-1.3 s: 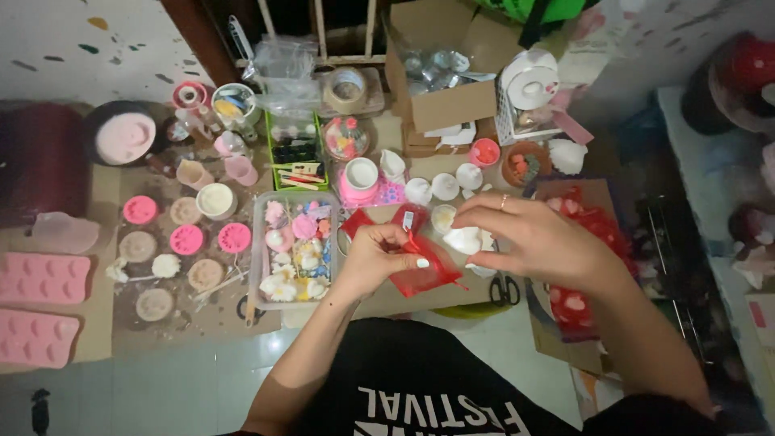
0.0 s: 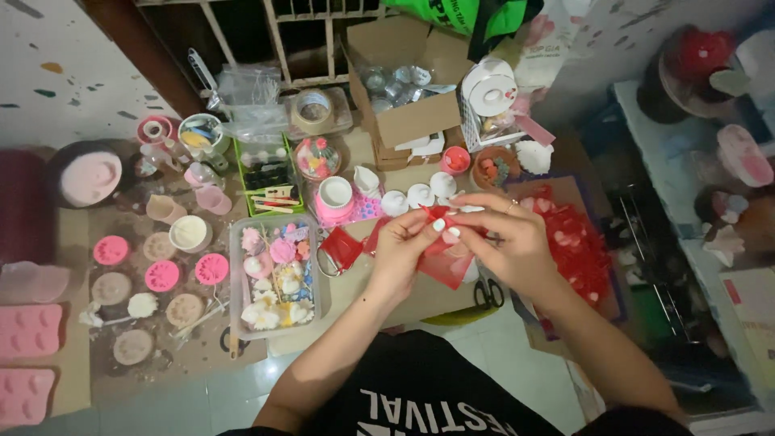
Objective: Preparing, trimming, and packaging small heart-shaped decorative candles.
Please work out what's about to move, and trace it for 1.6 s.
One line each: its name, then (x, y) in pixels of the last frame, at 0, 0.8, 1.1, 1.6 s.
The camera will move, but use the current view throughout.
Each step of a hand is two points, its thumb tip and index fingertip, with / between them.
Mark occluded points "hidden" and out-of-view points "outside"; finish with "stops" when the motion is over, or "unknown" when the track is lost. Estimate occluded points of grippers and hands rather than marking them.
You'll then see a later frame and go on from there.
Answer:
white heart-shaped candle: (451, 235) (460, 229) (447, 237) (431, 234)
red organza drawstring pouch: (446, 254) (463, 229) (454, 231) (438, 233)
left hand: (438, 225)/(443, 214) (432, 197)/(445, 188) (416, 196)/(431, 188) (395, 200)/(408, 195)
right hand: (460, 231)/(453, 213) (496, 204)/(491, 199) (507, 205)/(499, 197) (516, 211)/(509, 207)

